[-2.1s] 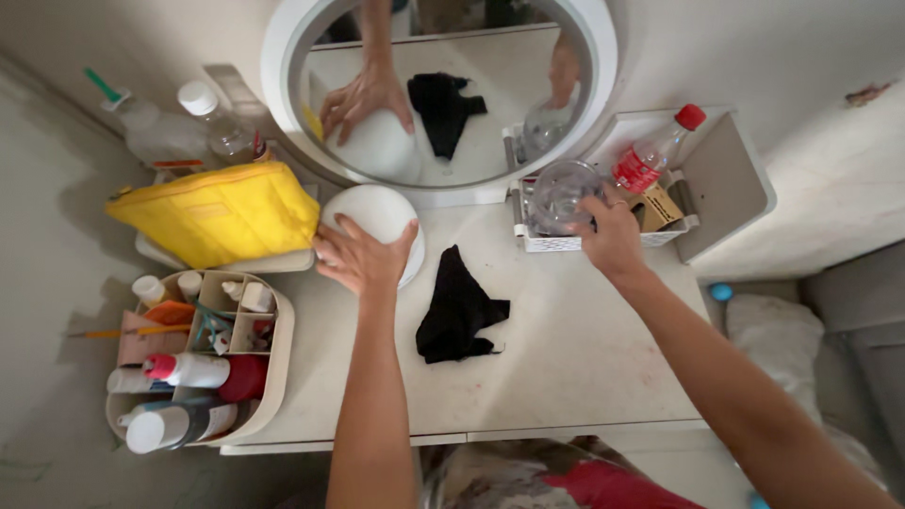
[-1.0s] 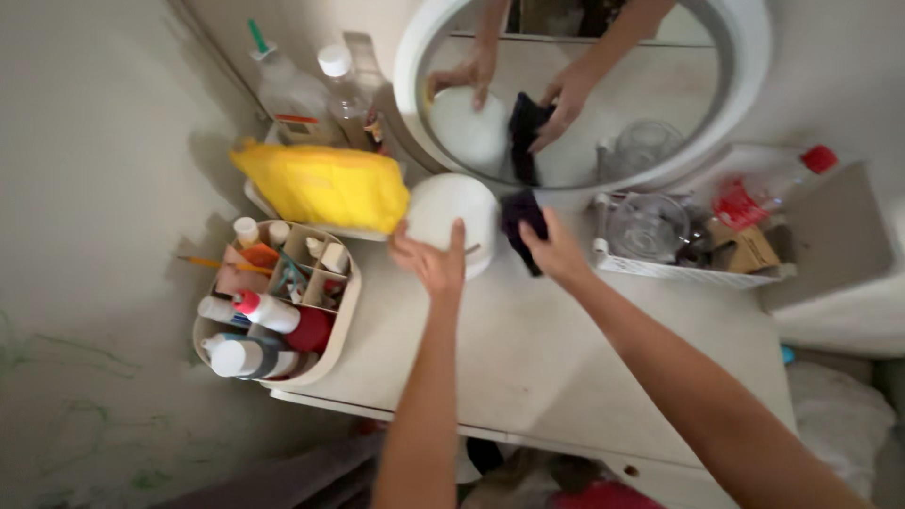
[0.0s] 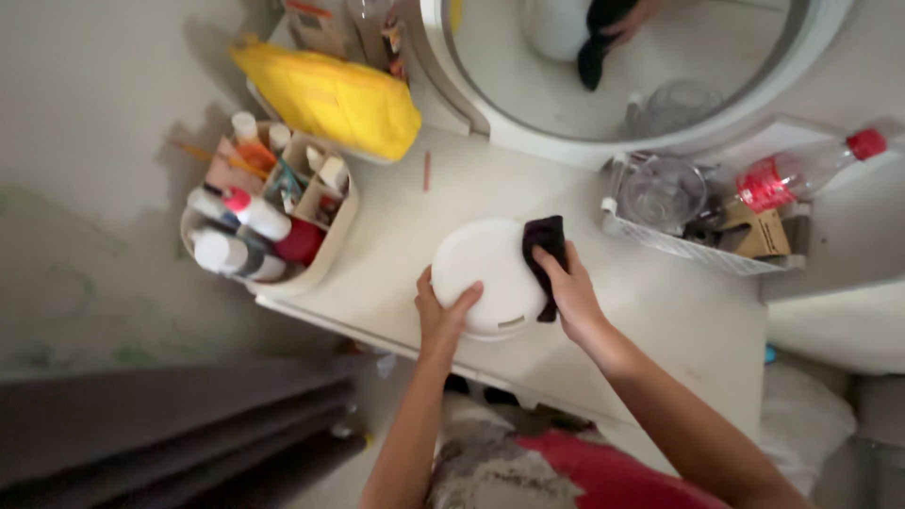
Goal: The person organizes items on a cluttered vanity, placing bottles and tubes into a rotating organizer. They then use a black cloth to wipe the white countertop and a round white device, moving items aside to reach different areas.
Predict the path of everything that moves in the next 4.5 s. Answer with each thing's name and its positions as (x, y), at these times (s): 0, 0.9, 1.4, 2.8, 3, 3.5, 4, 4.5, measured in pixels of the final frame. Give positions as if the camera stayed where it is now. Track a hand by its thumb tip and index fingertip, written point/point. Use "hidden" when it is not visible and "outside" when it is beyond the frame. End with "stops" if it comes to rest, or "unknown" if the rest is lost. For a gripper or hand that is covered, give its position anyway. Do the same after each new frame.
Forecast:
round white device: (488, 277) (509, 326) (512, 299) (492, 288) (497, 290) (553, 331) (506, 359) (509, 382)
black cloth: (544, 257) (482, 263) (485, 273) (522, 228) (531, 223) (505, 302) (470, 268) (459, 300)
left hand: (478, 285)/(430, 267) (472, 301)/(427, 273) (465, 296)/(439, 268) (470, 293)/(449, 298) (477, 310)/(430, 293) (566, 345)/(452, 291) (567, 384)/(389, 328) (556, 431)/(355, 325)
right hand: (538, 250)/(538, 244) (481, 307)/(470, 284) (489, 330)/(464, 295) (534, 226)/(518, 229) (546, 229)/(525, 217) (525, 389)/(503, 345) (499, 337)/(437, 345) (510, 433)/(465, 379)

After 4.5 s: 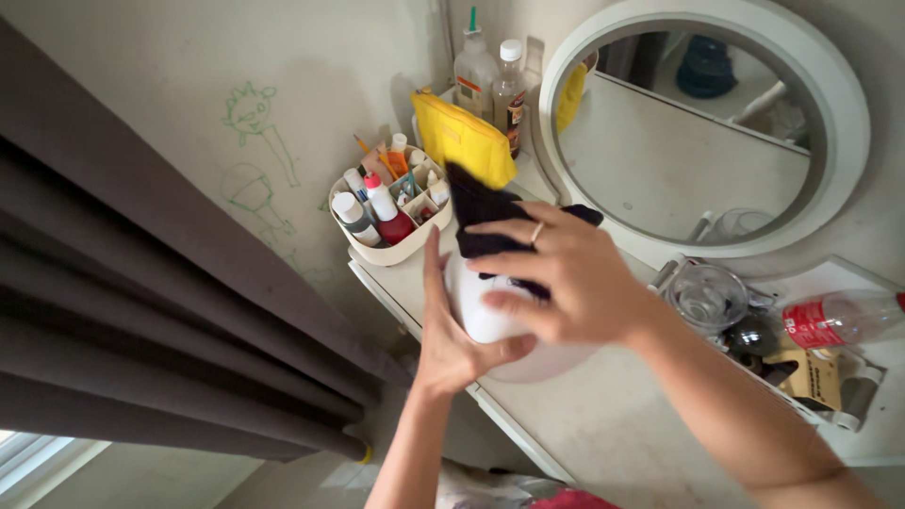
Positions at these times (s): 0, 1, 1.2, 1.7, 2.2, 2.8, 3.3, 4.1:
round white device: (509, 300) (460, 282) (435, 270) (458, 279) (460, 269) (471, 281) (456, 265) (451, 254)
black cloth: (498, 223) (495, 183) (512, 198) (513, 198) (522, 200) (550, 188) (505, 208) (530, 187)
left hand: (529, 345)/(431, 227) (405, 321)/(423, 278) (391, 308)/(408, 272) (414, 310)/(424, 284) (412, 304)/(427, 274) (395, 293)/(425, 268) (398, 288)/(438, 263) (433, 282)/(388, 250)
right hand: (497, 303)/(483, 269) (539, 191)/(487, 183) (507, 285)/(489, 224) (530, 215)/(518, 187) (531, 197)/(506, 186) (557, 202)/(557, 191) (507, 239)/(494, 189) (496, 244)/(478, 196)

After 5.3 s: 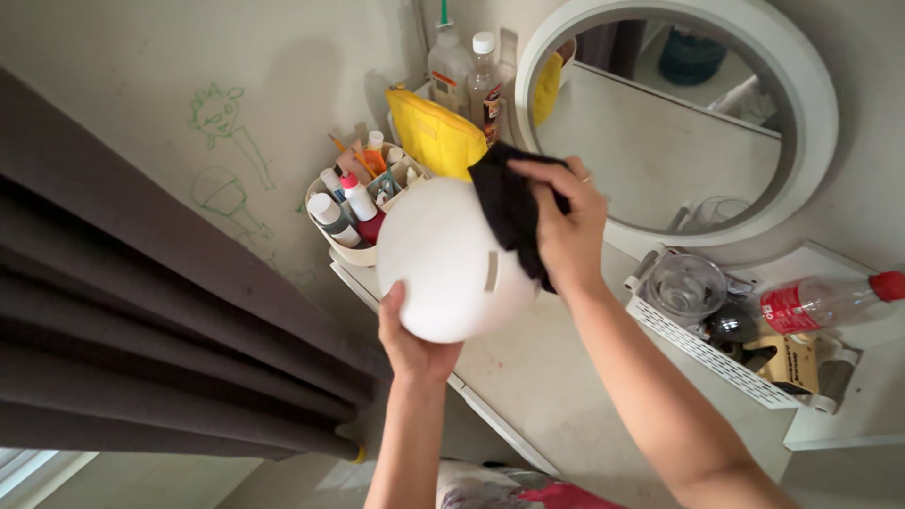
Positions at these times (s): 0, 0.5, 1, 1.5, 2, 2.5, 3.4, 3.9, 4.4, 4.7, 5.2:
round white device: (452, 260) (437, 258) (431, 247) (428, 246) (475, 266) (454, 244) (478, 253) (459, 258) (456, 247) (431, 231) (445, 233)
black cloth: (512, 205) (478, 231) (481, 212) (467, 217) (566, 271) (542, 286) (542, 208) (472, 208) (527, 215) (505, 216) (522, 186)
left hand: (396, 286)/(425, 255) (392, 288)/(419, 256) (397, 283)/(412, 251) (401, 281)/(388, 251) (402, 294)/(429, 253) (380, 283)/(413, 239) (442, 271)/(424, 247) (447, 272)/(399, 252) (416, 271)/(431, 259) (396, 274)/(420, 250) (407, 282)/(424, 250)
right hand: (534, 185)/(519, 170) (490, 243)/(488, 190) (467, 220)/(461, 187) (472, 235)/(456, 190) (541, 227)/(520, 217) (560, 227)/(526, 214) (519, 207)/(526, 170) (465, 254)/(455, 203) (522, 215)/(526, 195) (492, 238)/(500, 197) (519, 185)/(515, 166)

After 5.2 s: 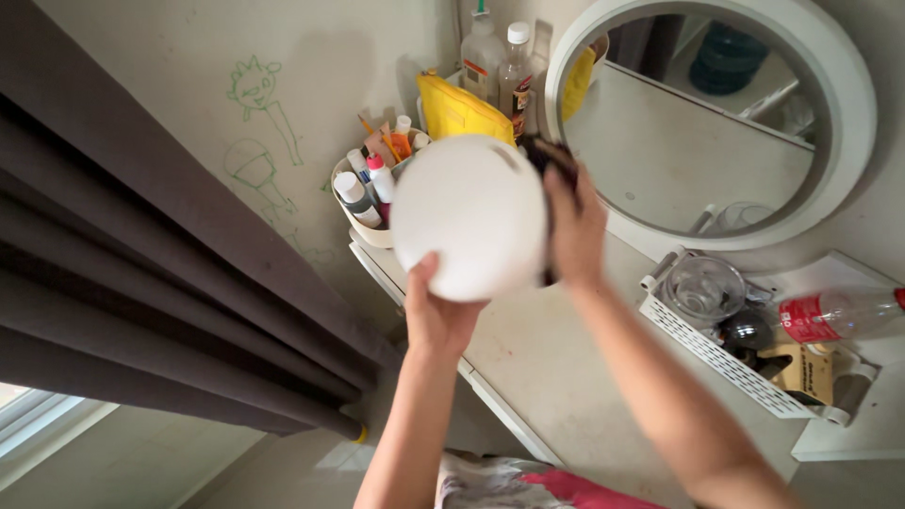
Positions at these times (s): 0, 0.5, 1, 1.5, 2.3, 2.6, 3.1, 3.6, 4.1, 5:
round white device: (470, 218) (498, 236) (466, 220) (460, 233) (502, 295) (505, 297) (508, 298) stops
black cloth: (552, 177) (589, 242) (596, 205) (499, 209) (519, 269) (516, 270) (515, 273) (508, 288) (511, 282) (516, 256)
left hand: (429, 261)/(445, 233) (428, 263)/(456, 233) (407, 252)/(443, 225) (445, 259)/(418, 244) (485, 285)/(456, 278) (512, 294)/(462, 259) (498, 296)/(466, 255) (473, 282)/(465, 265) stops
right hand: (550, 174)/(546, 157) (586, 214)/(555, 206) (601, 212)/(601, 177) (500, 246)/(483, 204) (513, 290)/(503, 263) (512, 292)/(506, 254) (495, 286)/(496, 259) (497, 301)/(491, 272) (496, 294)/(491, 269) (499, 257)/(498, 240)

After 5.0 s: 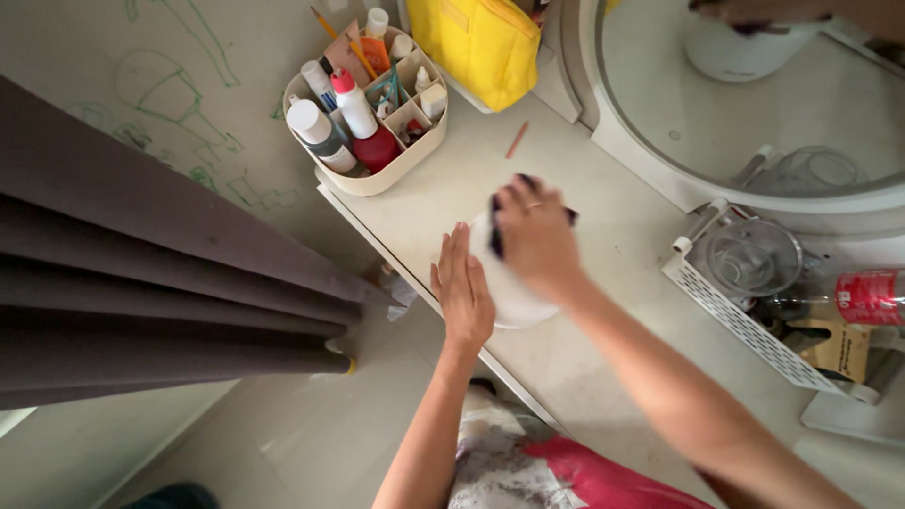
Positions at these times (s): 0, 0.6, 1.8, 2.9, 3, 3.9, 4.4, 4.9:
round white device: (518, 269) (520, 272) (523, 279) (511, 262) (497, 259) (455, 247) (458, 241) (459, 241)
black cloth: (523, 215) (514, 219) (503, 238) (562, 223) (561, 228) (554, 234) stops
thin pink stick: (518, 139) (518, 139) (518, 139) (518, 139) (518, 139) (504, 158) (391, 39) hidden
left hand: (471, 259)/(464, 227) (471, 261)/(465, 227) (472, 273)/(462, 241) (485, 258)/(430, 260) (473, 256)/(419, 256) (423, 239)/(396, 247) (426, 231)/(397, 240) (428, 232)/(395, 246)
right hand: (503, 222)/(503, 198) (491, 225)/(490, 205) (477, 259)/(475, 233) (571, 194)/(554, 204) (563, 171)/(549, 190) (509, 163)/(515, 158) (392, 35)/(395, 37) (412, 70)/(407, 65)

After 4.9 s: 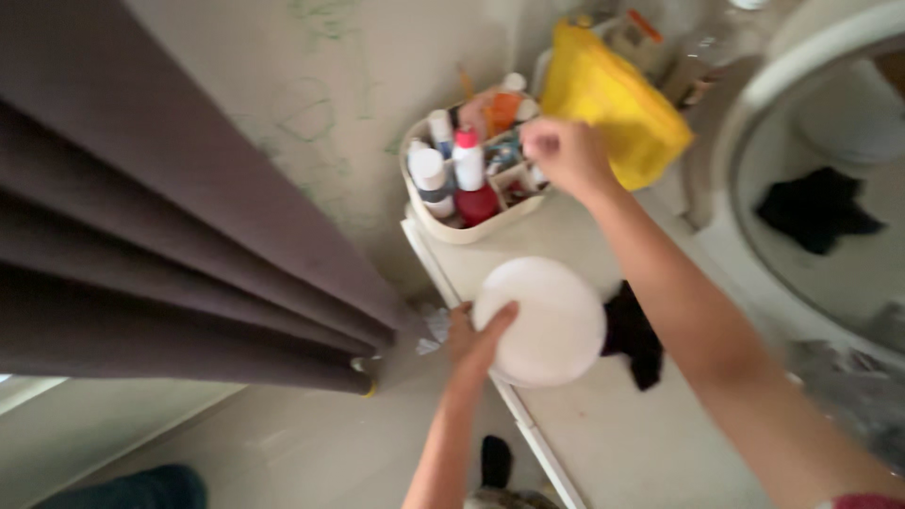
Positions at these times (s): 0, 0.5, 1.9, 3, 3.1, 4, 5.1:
round white device: (539, 321) (532, 330) (531, 330) (424, 297) (414, 298) (525, 273) (661, 241)
black cloth: (633, 334) (650, 325) (596, 268) (620, 245) (643, 229) (553, 358) (670, 332)
left hand: (513, 307)/(469, 305) (509, 310)/(470, 301) (500, 298)/(480, 295) (372, 296)/(374, 290) (359, 299)/(365, 287) (488, 258)/(483, 263) (639, 205)/(592, 217)
right hand: (536, 144)/(532, 138) (615, 334)/(610, 308) (578, 304)/(565, 278) (596, 257)/(594, 246) (610, 230)/(617, 220) (541, 373)/(533, 350) (638, 341)/(644, 314)

